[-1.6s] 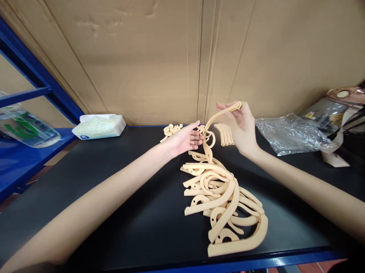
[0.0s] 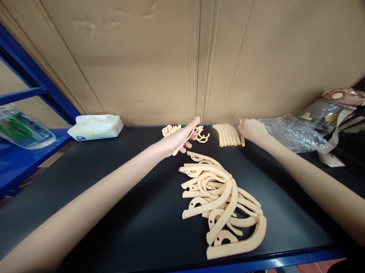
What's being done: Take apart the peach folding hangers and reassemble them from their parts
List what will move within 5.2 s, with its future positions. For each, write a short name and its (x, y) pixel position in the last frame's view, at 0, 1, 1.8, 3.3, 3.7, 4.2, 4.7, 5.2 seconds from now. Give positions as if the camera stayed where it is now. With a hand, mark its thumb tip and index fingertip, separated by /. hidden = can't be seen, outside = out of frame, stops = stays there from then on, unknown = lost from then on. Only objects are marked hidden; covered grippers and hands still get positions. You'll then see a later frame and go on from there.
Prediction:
peach folding hanger: (187, 136) (208, 116) (211, 120) (223, 113) (206, 126) (210, 130) (247, 119) (243, 132)
peach hanger hook: hidden (192, 127) (191, 130) hidden (210, 137) stops
short peach hanger end piece: hidden hidden hidden (211, 131) (187, 146) (200, 134) (158, 135) (156, 136)
left hand: (201, 121)/(196, 136) (195, 118)/(197, 123) (192, 121)/(192, 128) (209, 116)/(213, 131) (195, 127)/(199, 133) (207, 133)/(204, 141) (162, 122)/(161, 125) (175, 128)/(173, 125)
right hand: (241, 125)/(242, 127) (210, 119)/(211, 127) (214, 126)/(215, 126) (231, 108)/(235, 104) (217, 128)/(213, 127) (214, 131)/(212, 137) (248, 116)/(246, 117) (249, 139)/(243, 136)

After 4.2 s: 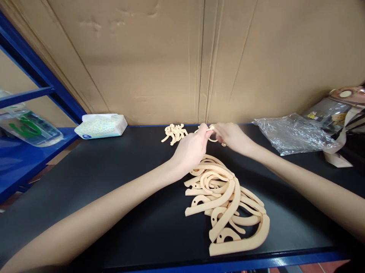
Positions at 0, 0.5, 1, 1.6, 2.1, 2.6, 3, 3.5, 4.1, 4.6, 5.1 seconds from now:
peach folding hanger: (213, 129) (250, 118) (245, 131) (241, 134) (241, 134) hidden hidden hidden hidden hidden hidden
peach folding hanger: (221, 193) (221, 193) (221, 193) (221, 193) (220, 185) (225, 153) (240, 141) (225, 135) (210, 128) (199, 127) (202, 134)
short peach hanger end piece: (203, 133) (160, 134) (159, 135) (157, 136) (157, 136) (157, 136) (157, 136) hidden hidden hidden hidden
short peach hanger end piece: hidden hidden hidden hidden hidden (195, 149) (197, 123) (176, 130) hidden hidden hidden
long curved peach hanger arm: hidden hidden hidden hidden hidden hidden hidden hidden (227, 113) (212, 126) (221, 151)
left hand: (209, 132)/(206, 140) (164, 121)/(163, 124) (177, 127)/(175, 124) (194, 156)/(196, 154) (201, 158)/(192, 159) (196, 129)/(197, 137) (197, 121)/(197, 129) (182, 117)/(183, 121) (210, 132)/(206, 137) (203, 128)/(204, 126) (209, 137)/(215, 140)
right hand: (217, 130)/(215, 136) (251, 115)/(249, 116) (252, 138)/(245, 135) (236, 147)/(229, 145) (212, 163)/(216, 167) (216, 132)/(215, 135) (208, 127)/(215, 129) unknown

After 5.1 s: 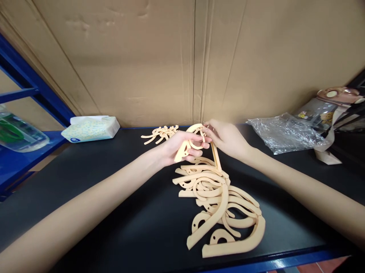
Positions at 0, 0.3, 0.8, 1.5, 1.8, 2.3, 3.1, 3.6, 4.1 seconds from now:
peach folding hanger: (196, 135) (191, 132) (202, 134) (204, 134) (217, 142) (210, 131) (212, 125) (233, 111) (203, 124)
long curved peach hanger arm: (215, 152) (220, 146) (239, 125) (237, 133) (236, 134) (238, 136) hidden hidden hidden
peach hanger hook: hidden hidden hidden hidden hidden hidden (197, 123) (192, 135) hidden
short peach hanger end piece: hidden hidden hidden hidden hidden hidden hidden (238, 150) (186, 130)
left hand: (202, 138)/(208, 141) (199, 127)/(203, 136) (205, 140)/(200, 142) (207, 139)/(203, 139) (218, 148)/(214, 147) (215, 116)/(209, 129) (194, 125)/(191, 135) (177, 118)/(175, 120) (193, 128)/(196, 131)
right hand: (205, 129)/(203, 130) (206, 129)/(202, 133) (227, 116)/(226, 123) (231, 127)/(233, 126) (231, 130)/(233, 128) (222, 108)/(219, 126) (212, 122)/(211, 130) (228, 96)/(222, 103) (212, 126)/(211, 127)

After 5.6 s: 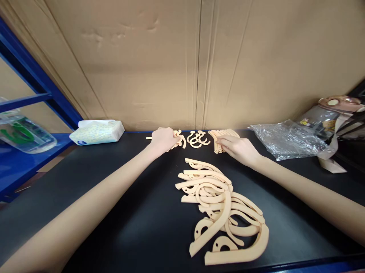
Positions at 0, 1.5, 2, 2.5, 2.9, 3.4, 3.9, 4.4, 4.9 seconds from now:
peach folding hanger: (222, 214) (223, 212) (222, 204) (219, 161) (225, 157) (243, 123) (219, 128) (196, 133) (190, 128)
short peach hanger end piece: hidden hidden hidden (194, 138) (192, 143) (175, 135) hidden hidden hidden
long curved peach hanger arm: hidden hidden hidden hidden hidden hidden hidden (212, 121) (203, 125)
left hand: (180, 138)/(173, 143) (181, 147)/(178, 138) (206, 141)/(196, 129) (197, 137)/(197, 140) (198, 125)/(199, 135) (179, 122)/(178, 131) (195, 122)/(200, 141) (198, 127)/(200, 130) (197, 134)/(199, 130)
right hand: (224, 145)/(216, 143) (207, 179)/(209, 175) (208, 173)/(212, 176) (212, 140)/(208, 136) (209, 129)/(205, 131) (212, 118)/(211, 129) unknown

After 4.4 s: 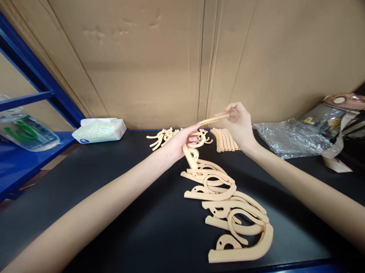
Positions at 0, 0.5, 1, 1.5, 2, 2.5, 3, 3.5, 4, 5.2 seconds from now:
peach folding hanger: (200, 131) (193, 126) (196, 132) (190, 141) (196, 142) (210, 116) (245, 133) (219, 116) (208, 131) (233, 138)
long curved peach hanger arm: (216, 118) (206, 123) (218, 134) (233, 136) (236, 139) hidden hidden hidden hidden hidden
peach hanger hook: hidden hidden hidden hidden hidden (193, 124) (202, 129) hidden hidden hidden
short peach hanger end piece: hidden hidden hidden hidden hidden hidden (265, 154) (195, 143) (201, 134) hidden
left hand: (201, 125)/(203, 128) (201, 132)/(203, 128) (209, 128)/(210, 138) (203, 119)/(199, 138) (207, 127)/(199, 139) (194, 118)/(194, 124) (201, 130)/(200, 135) (201, 127)/(205, 133) (201, 130)/(204, 136) (222, 152)/(218, 146)
right hand: (223, 119)/(229, 112) (215, 125)/(214, 124) (211, 126)/(207, 132) (222, 126)/(227, 134) (221, 127)/(222, 130) (214, 118)/(212, 119) (225, 114)/(222, 122) (226, 115)/(226, 109) (214, 134)/(210, 137) (234, 143)/(224, 142)

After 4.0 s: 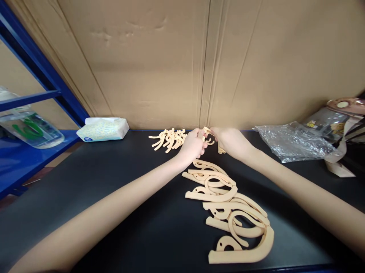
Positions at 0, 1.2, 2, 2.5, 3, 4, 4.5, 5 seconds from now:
peach folding hanger: (210, 132) (235, 140) hidden hidden hidden hidden hidden hidden
peach folding hanger: (217, 191) (217, 191) (217, 191) (217, 191) (217, 191) (227, 152) (266, 157) (218, 135)
left hand: (203, 131)/(206, 137) (224, 153)/(220, 148) (225, 152)/(220, 145) (223, 152)/(220, 145) (215, 150)/(216, 141) (193, 135)/(195, 142) (195, 134)/(195, 142) (185, 129)/(184, 131)
right hand: (216, 135)/(212, 138) (236, 145)/(226, 144) (235, 150)/(236, 137) (234, 151)/(235, 141) (227, 167)/(225, 162) (219, 133)/(217, 133) (209, 128)/(214, 137) (239, 108)/(236, 115)

